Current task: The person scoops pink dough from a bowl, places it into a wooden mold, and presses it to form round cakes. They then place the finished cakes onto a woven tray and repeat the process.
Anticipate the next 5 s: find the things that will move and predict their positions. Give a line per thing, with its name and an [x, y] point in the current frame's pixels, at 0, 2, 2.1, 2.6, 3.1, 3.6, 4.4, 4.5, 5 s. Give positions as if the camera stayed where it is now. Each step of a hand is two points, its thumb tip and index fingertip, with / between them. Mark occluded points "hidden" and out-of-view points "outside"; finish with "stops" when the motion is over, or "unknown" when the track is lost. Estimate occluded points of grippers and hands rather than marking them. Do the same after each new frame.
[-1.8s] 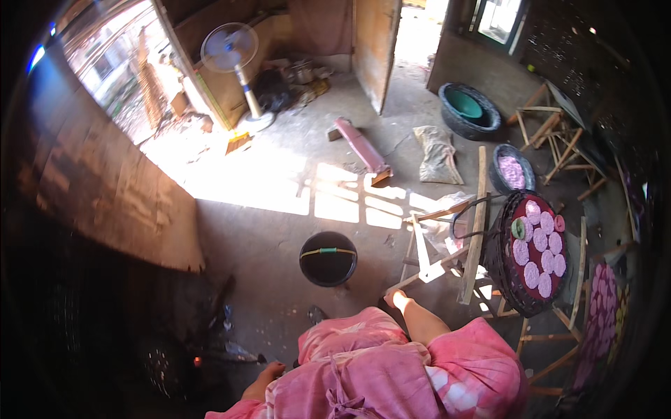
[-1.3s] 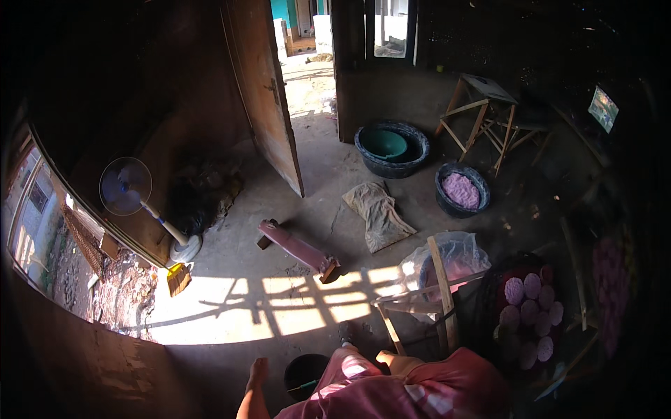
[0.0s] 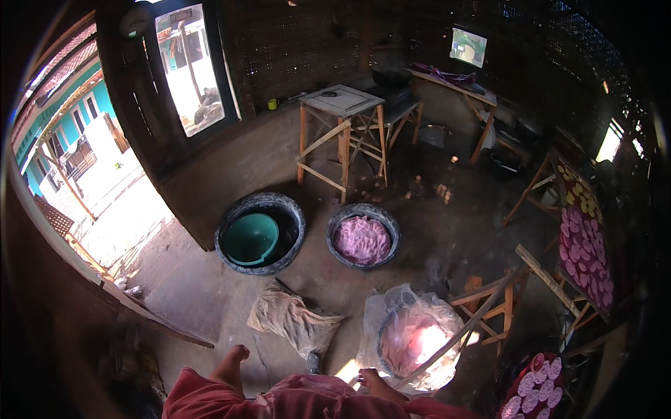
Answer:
left hand: [247, 350]/[246, 351] [420, 169]/[417, 174] [422, 173]/[417, 177] [418, 153]/[416, 157] [422, 116]/[420, 117] [430, 84]/[429, 86] [420, 74]/[422, 76] stops
right hand: [359, 371]/[359, 372] [481, 193]/[482, 194] [486, 180]/[486, 181] [456, 123]/[455, 125] [438, 81]/[437, 82] [427, 71]/[431, 70] [432, 69]/[434, 71] [434, 69]/[436, 71] [441, 72]/[443, 73]

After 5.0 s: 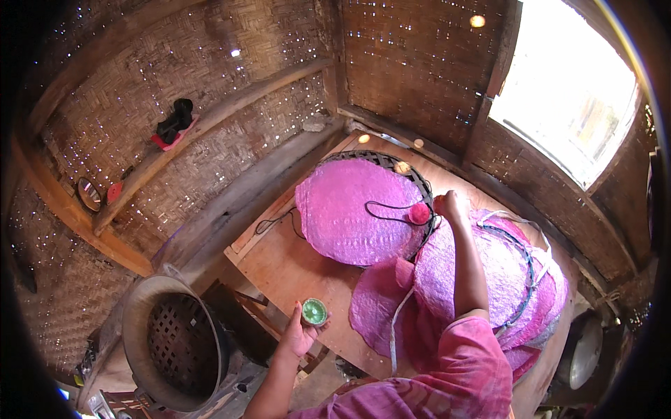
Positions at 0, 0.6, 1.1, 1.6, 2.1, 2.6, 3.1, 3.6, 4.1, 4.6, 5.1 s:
lime green plastic mold: hidden [329, 285] hidden hidden hidden hidden hidden hidden hidden hidden outside
red plastic mold: [419, 214] [370, 229] [317, 308] [300, 334] [300, 335] [279, 372] [278, 389] [272, 395] [270, 414] outside outside
round pink mesh liner: [359, 212] [359, 212] [354, 191] [471, 262] [460, 276] [460, 276] [460, 276] [460, 276] [460, 276] [460, 276] hidden
round pink mesh liner: hidden hidden [344, 240] [344, 240] [356, 219] [383, 162] [357, 201] hidden hidden hidden hidden
round woven bamboo tray: [371, 204] [371, 204] [371, 204] [371, 204] [371, 204] [371, 204] [368, 202] [374, 174] [406, 148] [326, 201] outside
left hand: [295, 303]/[315, 305] [305, 281]/[333, 279] [297, 298]/[317, 299] [278, 323]/[297, 320] [274, 328]/[290, 322] [252, 367]/[264, 357] [250, 386]/[261, 376] [246, 394]/[255, 385] [244, 417]/[253, 407] outside outside
right hand: [439, 198]/[446, 203] [375, 233]/[371, 217] [400, 210]/[398, 208] [524, 250]/[527, 244] [341, 254]/[341, 241] [385, 172]/[381, 160] [341, 252]/[343, 239] [394, 160]/[393, 140] [509, 140]/[496, 134] [495, 305]/[526, 197] outside

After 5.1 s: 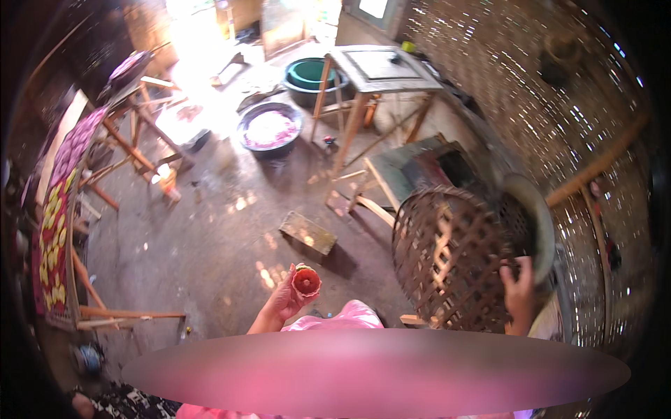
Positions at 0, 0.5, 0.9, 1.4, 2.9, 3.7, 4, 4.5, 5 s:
mint green plastic mold: hidden hidden hidden hidden [188, 26] [153, 46] [138, 51] [115, 68] [95, 89]
lime green plastic mold: [303, 268] [224, 209] hidden hidden hidden hidden hidden hidden hidden
red plastic mold: [306, 282] [229, 218] [184, 161] [173, 104] [188, 27] [156, 44] [142, 49] [118, 66] [97, 87]
round woven bamboo tray: [456, 262] [330, 247] [284, 193] [257, 135] [234, 51] [180, 50] [147, 54] [114, 75] [68, 88]
left hand: [291, 266]/[307, 268] [211, 211]/[228, 209] [171, 160]/[184, 157] [166, 102]/[174, 102] [184, 25]/[188, 28] [151, 46]/[154, 47] [138, 51]/[141, 51] [115, 68]/[116, 68] [95, 88]/[95, 90]
right hand: [505, 272]/[514, 263] [335, 237]/[339, 229] [292, 188]/[297, 186] [262, 132]/[267, 133] [238, 45]/[240, 47] [180, 47]/[182, 47] [152, 48]/[153, 48] [113, 67]/[113, 68] [74, 78]/[72, 78]

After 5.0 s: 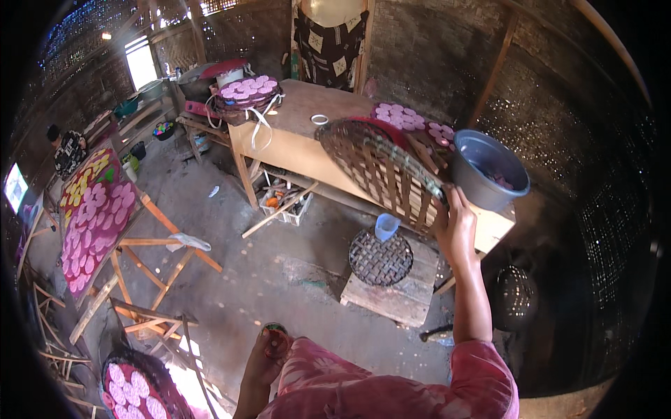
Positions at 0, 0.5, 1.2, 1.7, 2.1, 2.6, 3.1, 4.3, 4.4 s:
mint green plastic mold: [275, 329] [255, 204] [294, 128] [315, 106] [324, 163] [205, 258] [105, 370] [95, 317] [94, 316]
red plastic mold: [276, 341] [256, 224] [297, 142] [315, 118] [315, 175] [214, 258] [119, 371] [123, 371] [124, 376]
round woven bamboo tray: [383, 176] [349, 124] [350, 141] [355, 123] [239, 188] [65, 259] [51, 295] [46, 244] [45, 245]
left hand: [261, 331]/[276, 330] [246, 203]/[255, 206] [297, 127]/[294, 124] [317, 105]/[321, 109] [314, 160]/[332, 169] [200, 257]/[213, 277] [111, 369]/[111, 385] [100, 324]/[94, 334] [101, 334]/[89, 346]
right hand: [437, 207]/[442, 190] [345, 153]/[348, 146] [363, 152]/[370, 142] [357, 143]/[369, 141] [215, 214]/[212, 224] [66, 251]/[62, 250] [54, 277]/[52, 276] [58, 225]/[56, 222] [58, 226]/[55, 223]

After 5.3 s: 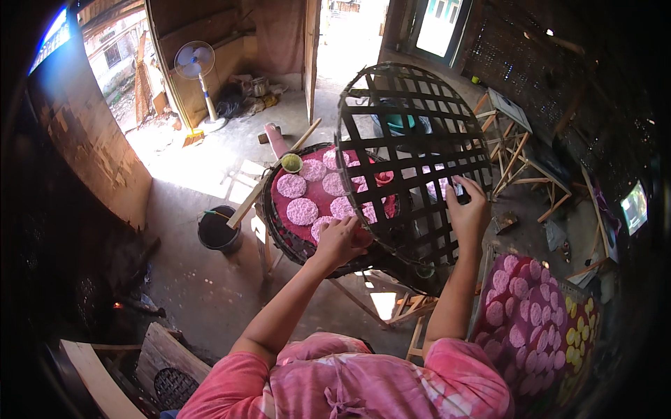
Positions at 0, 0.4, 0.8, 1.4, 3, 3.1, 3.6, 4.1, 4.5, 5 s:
red plastic mold: [360, 237] [290, 194] [220, 244] [295, 282] hidden hidden hidden hidden hidden hidden
round woven bamboo tray: [413, 166] [395, 178] [336, 190] [333, 196] stops
left hand: [364, 252]/[359, 221] [311, 208]/[286, 183] [234, 248]/[208, 231] [311, 297]/[288, 265] unknown
right hand: [452, 188]/[459, 179] [431, 195]/[438, 186] [355, 196]/[362, 188] [317, 264]/[313, 249] [99, 406]/[99, 404] unknown

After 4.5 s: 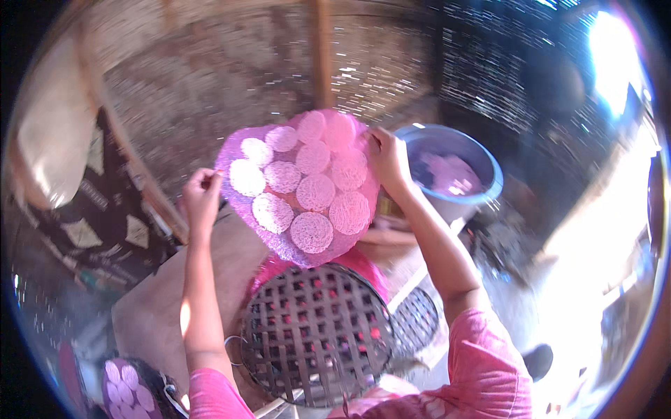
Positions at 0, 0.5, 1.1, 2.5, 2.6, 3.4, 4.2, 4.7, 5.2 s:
pink mesh liner with round cakes: [302, 186] [564, 395] hidden hidden hidden hidden hidden hidden hidden
left hand: [222, 174]/[221, 180] [524, 346]/[514, 351] unknown

